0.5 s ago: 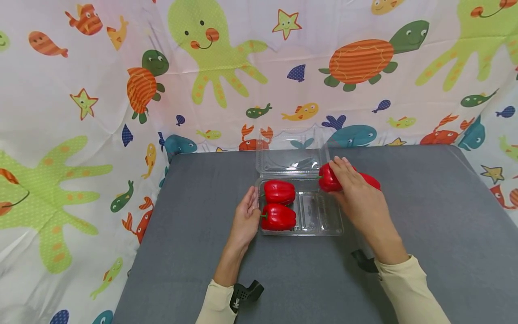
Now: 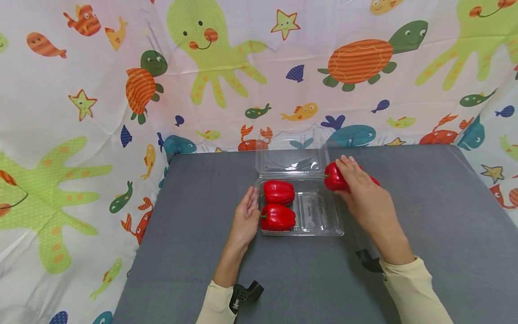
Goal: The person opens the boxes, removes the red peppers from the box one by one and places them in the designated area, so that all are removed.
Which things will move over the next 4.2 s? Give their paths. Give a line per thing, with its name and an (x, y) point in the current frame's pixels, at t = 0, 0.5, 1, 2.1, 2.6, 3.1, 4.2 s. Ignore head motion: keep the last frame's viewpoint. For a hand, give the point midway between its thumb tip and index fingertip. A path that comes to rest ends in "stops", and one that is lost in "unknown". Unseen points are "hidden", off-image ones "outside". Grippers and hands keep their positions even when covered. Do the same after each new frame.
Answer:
red bell pepper: (341, 176) (348, 175) (361, 173) (377, 173) (384, 174) (392, 176) (403, 182)
right hand: (338, 179) (346, 178) (360, 176) (376, 176) (384, 177) (392, 178) (401, 182)

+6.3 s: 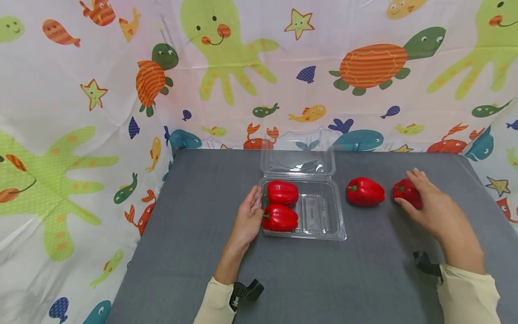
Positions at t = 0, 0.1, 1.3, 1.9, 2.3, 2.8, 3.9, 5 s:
right hand: (399, 188) (393, 185) (290, 201) (280, 214) stops

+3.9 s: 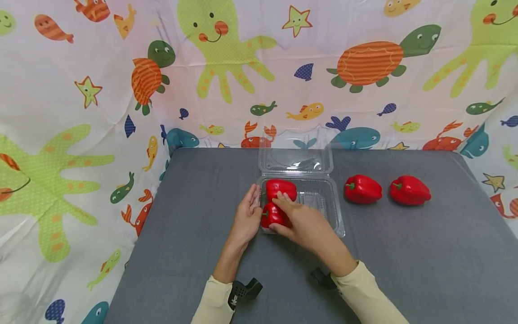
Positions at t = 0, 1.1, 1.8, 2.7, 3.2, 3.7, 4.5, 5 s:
red bell pepper: (278, 216) (279, 216) (281, 215) (280, 214) (281, 213) (280, 212) (288, 208) (297, 205)
right hand: (274, 213) (274, 212) (281, 212) (282, 210) (282, 208) (281, 208) (290, 205) (299, 203)

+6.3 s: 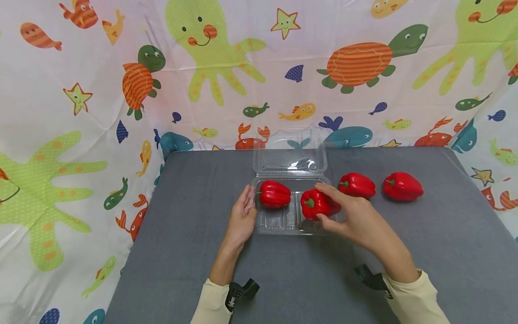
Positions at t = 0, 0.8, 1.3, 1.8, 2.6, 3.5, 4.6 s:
red bell pepper: (320, 204) (337, 204) (348, 204) (362, 207) (366, 215) (363, 220) (365, 220)
right hand: (319, 205) (337, 205) (348, 205) (361, 208) (363, 216) (360, 219) (357, 214)

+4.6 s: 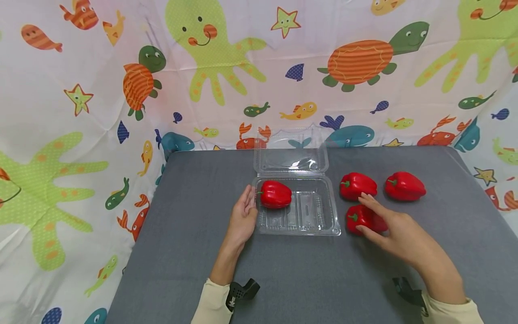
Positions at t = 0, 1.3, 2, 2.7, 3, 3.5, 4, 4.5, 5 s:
red bell pepper: (276, 194) (276, 194) (276, 194) (276, 194) (276, 194) (275, 194) (275, 192) (278, 192) (289, 195)
right hand: (358, 214) (298, 197) (276, 196) (272, 195) (272, 193) (273, 193) (274, 192) (279, 195) (290, 198)

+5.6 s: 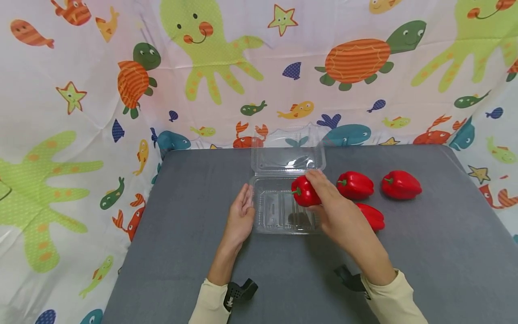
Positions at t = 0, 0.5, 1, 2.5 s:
red bell pepper: (308, 191) (331, 190) (353, 189) (401, 206)
right hand: (310, 194) (334, 194) (355, 193) (402, 206)

